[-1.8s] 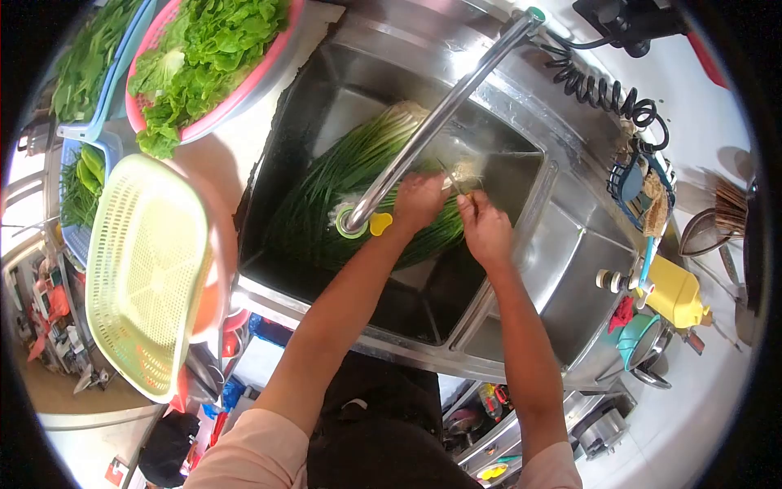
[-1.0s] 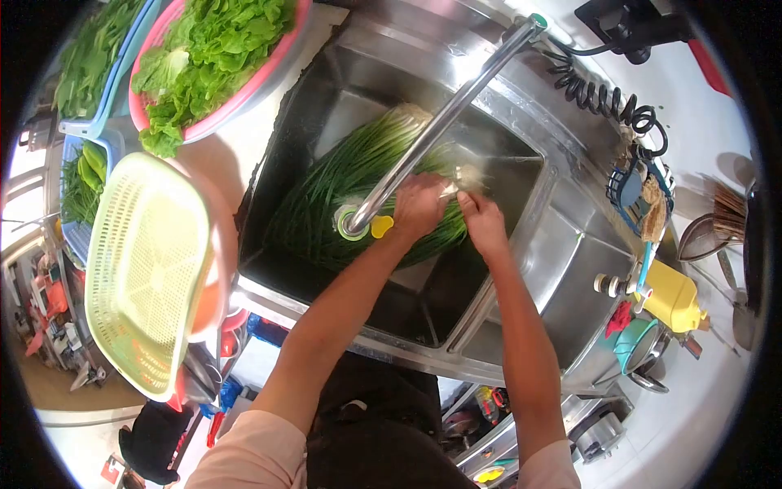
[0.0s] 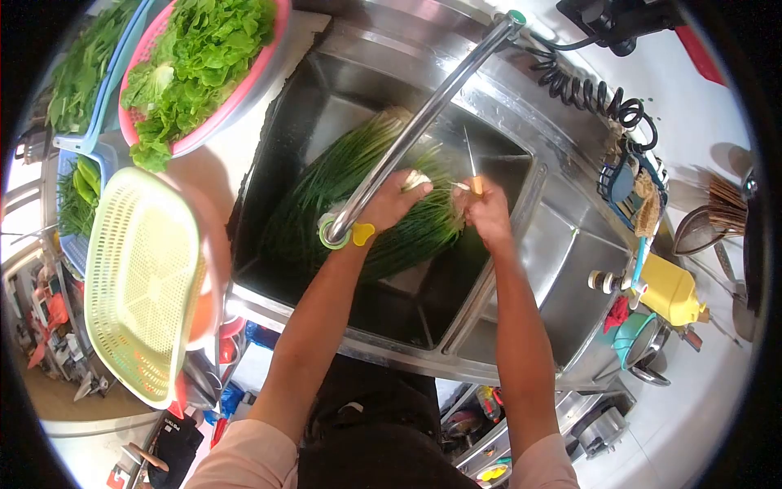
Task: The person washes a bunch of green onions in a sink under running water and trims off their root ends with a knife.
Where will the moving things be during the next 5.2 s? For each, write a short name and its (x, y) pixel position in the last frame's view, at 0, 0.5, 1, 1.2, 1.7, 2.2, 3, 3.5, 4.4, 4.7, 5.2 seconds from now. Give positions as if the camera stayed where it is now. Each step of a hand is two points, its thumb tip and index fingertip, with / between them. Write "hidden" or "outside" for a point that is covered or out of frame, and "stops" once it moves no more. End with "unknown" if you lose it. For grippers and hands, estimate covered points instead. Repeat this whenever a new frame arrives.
small knife with orange handle: (473, 169) (543, 224) (431, 292) (414, 333) (436, 333) (485, 296) (476, 277) (480, 234) (465, 180) (464, 176) (428, 186)
bunch of green onions: (364, 202) (358, 200) (355, 221) (355, 221) (355, 221) (355, 211) (383, 200) (380, 198) (365, 197) stops
clump of green onion roots: (458, 202) (488, 248) (402, 316) (309, 371) hidden hidden hidden hidden hidden hidden hidden
left hand: (428, 187)/(420, 189) (455, 176)/(432, 149) (392, 286)/(406, 271) (294, 357)/(299, 343) (253, 363)/(255, 361) (406, 245)/(398, 218) (406, 152)/(402, 134) (399, 162)/(396, 145) (431, 192)/(427, 174) (443, 206)/(436, 192) (429, 200)/(421, 192)
right hand: (459, 190)/(460, 190) (513, 232)/(517, 246) (409, 317)/(411, 280) (391, 351)/(385, 315) (413, 349)/(411, 324) (459, 312)/(457, 296) (455, 291)/(453, 279) (460, 242)/(456, 234) (444, 188)/(446, 195) (444, 184)/(445, 193) (435, 199)/(447, 197)

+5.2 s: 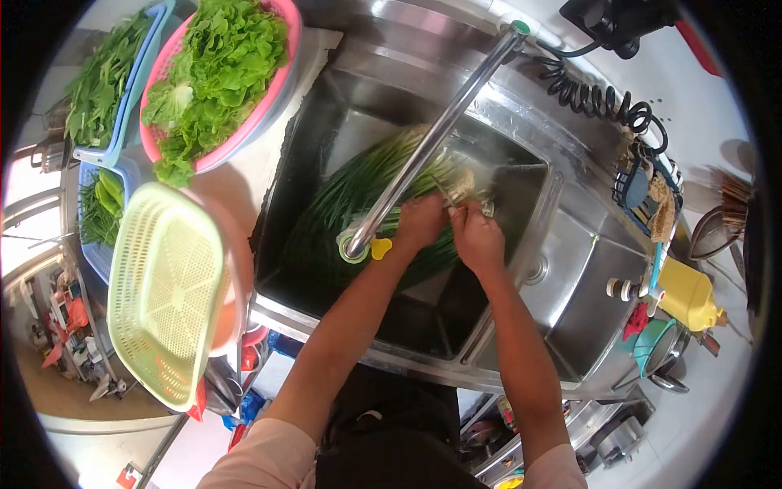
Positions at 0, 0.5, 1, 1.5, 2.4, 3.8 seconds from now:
small knife with orange handle: (446, 198) (450, 199) hidden hidden hidden (446, 336)
clump of green onion roots: (461, 183) (459, 179) (457, 181) (455, 178) (487, 165) (293, 384)
left hand: (447, 212)/(439, 204) (444, 208)/(438, 199) (443, 210)/(446, 196) (441, 202)/(439, 188) (447, 185)/(428, 167) (280, 379)/(289, 369)
right hand: (453, 211)/(465, 209) (452, 202)/(467, 206) (449, 204)/(448, 203) (447, 203)/(442, 199) (481, 189)/(485, 181) (464, 352)/(471, 313)

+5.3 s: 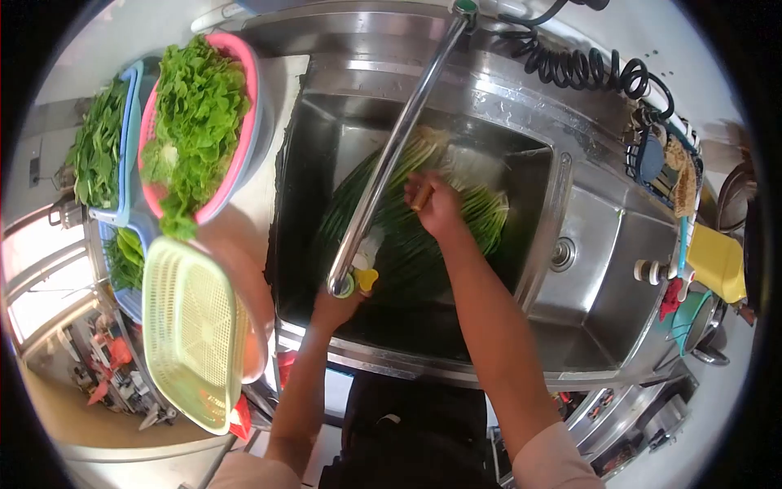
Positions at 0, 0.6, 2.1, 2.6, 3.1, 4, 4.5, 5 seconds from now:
small knife with orange handle: (426, 188) (442, 213) (446, 185) (443, 185) (445, 184) (447, 190) (444, 191) (443, 157)
bunch of green onions: (409, 222) (424, 239) (419, 238) (419, 238) (418, 238) (417, 235) stops
left hand: (362, 278)/(366, 272) (413, 160)/(402, 149) (422, 167)/(421, 166) (425, 165)/(422, 158) (424, 166)/(421, 157) (429, 167)/(434, 160) (433, 168)/(433, 162) (425, 167)/(423, 169)
right hand: (433, 172)/(424, 171) (444, 202)/(440, 201) (437, 167)/(437, 174) (427, 172)/(443, 170) (431, 164)/(437, 168) (432, 161)/(437, 168) (429, 161)/(431, 162) (442, 173)/(456, 157)

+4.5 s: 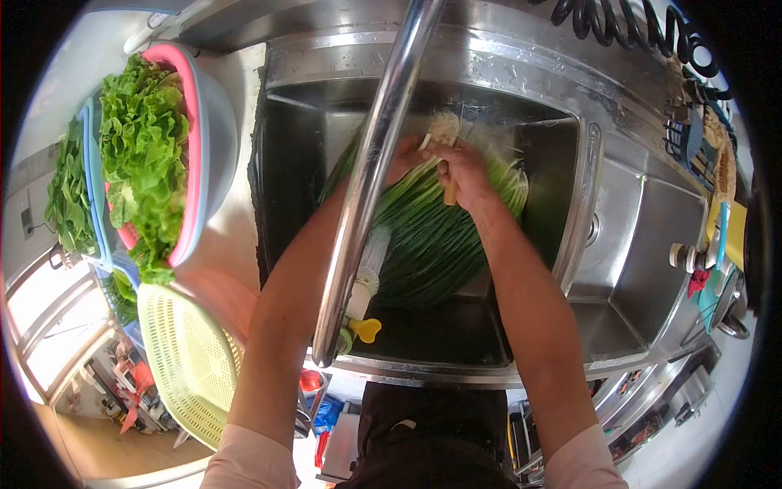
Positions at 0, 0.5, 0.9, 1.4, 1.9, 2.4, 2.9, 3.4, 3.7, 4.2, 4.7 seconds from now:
small knife with orange handle: (453, 177) (448, 138) (432, 150) (434, 151) hidden hidden hidden hidden hidden hidden (536, 389)
bunch of green onions: (425, 225) (426, 219) (423, 219) (424, 216) (422, 214) (422, 214) (422, 213) (422, 209) (408, 200) stops
clump of green onion roots: (444, 126) (431, 126) (437, 123) (437, 126) (433, 128) (432, 125) (430, 125) (473, 116) (500, 211) (465, 337) (365, 393)
left hand: (437, 153)/(436, 144) (427, 150)/(425, 152) (419, 151)/(414, 140) (413, 149)/(407, 139) (409, 151)/(402, 144) (403, 144)/(408, 146) (424, 145)/(417, 138) (412, 142)/(394, 119) (324, 223)/(327, 210) (457, 322)/(483, 305) (381, 403)/(380, 384)
right hand: (431, 144)/(434, 144) (448, 158)/(463, 136) (434, 161)/(450, 142) (432, 158)/(447, 151) (423, 153)/(433, 147) (421, 154)/(428, 141) (427, 154)/(430, 138) (475, 157)/(472, 135) (500, 262)/(501, 243) (521, 359)/(496, 338) (561, 397)/(565, 376)

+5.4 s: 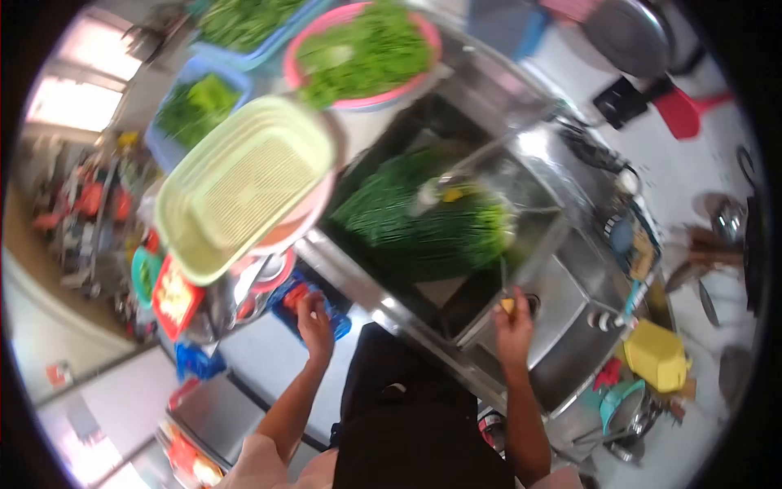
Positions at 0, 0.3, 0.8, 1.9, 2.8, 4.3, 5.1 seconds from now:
small knife with orange handle: (506, 295) (524, 252) (519, 216) (522, 202) hidden (485, 225) (474, 211)
bunch of green onions: (425, 215) (425, 215) (431, 210) (438, 204) (416, 219) (440, 207) (443, 222)
left hand: (323, 303)/(324, 296) (489, 221)/(490, 216) (495, 190)/(496, 190) (491, 189)/(484, 184) (357, 285)/(358, 279) (441, 153)/(428, 135) (459, 165)/(457, 170)
right hand: (498, 308)/(514, 289) (516, 262)/(523, 256) (511, 211)/(517, 214) (518, 201)/(520, 199) (521, 288)/(524, 277) (483, 229)/(473, 234) (478, 193)/(477, 194)

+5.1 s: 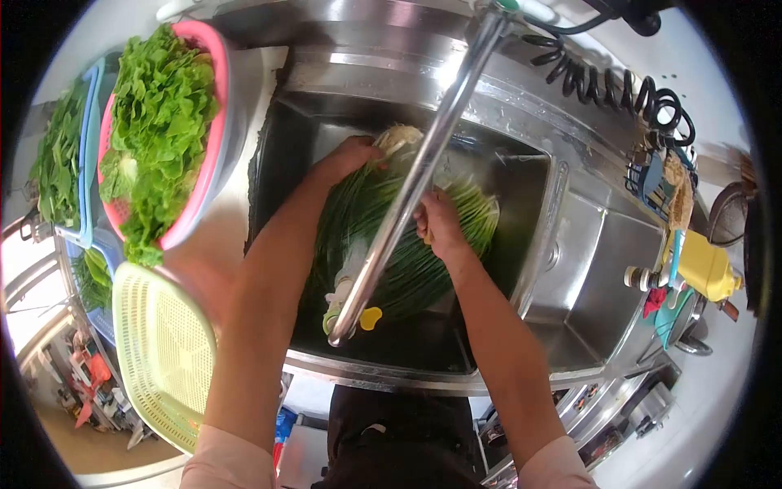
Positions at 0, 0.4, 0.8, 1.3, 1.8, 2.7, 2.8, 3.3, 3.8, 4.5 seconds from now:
small knife with orange handle: (430, 208) (446, 168) (444, 164) (445, 185) (410, 180) hidden hidden hidden hidden (471, 287)
clump of green onion roots: (401, 138) (427, 154) (428, 162) (425, 159) (423, 160) (424, 154) (424, 152) (420, 153) (435, 150) (496, 292)
left hand: (381, 153)/(384, 155) (403, 165)/(404, 162) (411, 175)/(409, 177) (408, 170)/(405, 170) (400, 169)/(397, 172) (399, 166)/(398, 172) (400, 166)/(400, 170) (397, 168)/(400, 166) (388, 157)/(387, 157) (350, 296)/(364, 284)
right hand: (424, 184)/(424, 178) (420, 162)/(420, 170) (416, 159)/(416, 167) (432, 191)/(445, 186) (409, 184)/(413, 187) (403, 172)/(401, 177) (402, 170)/(399, 172) (401, 172)/(405, 167) (415, 167)/(422, 156) (483, 321)/(492, 321)

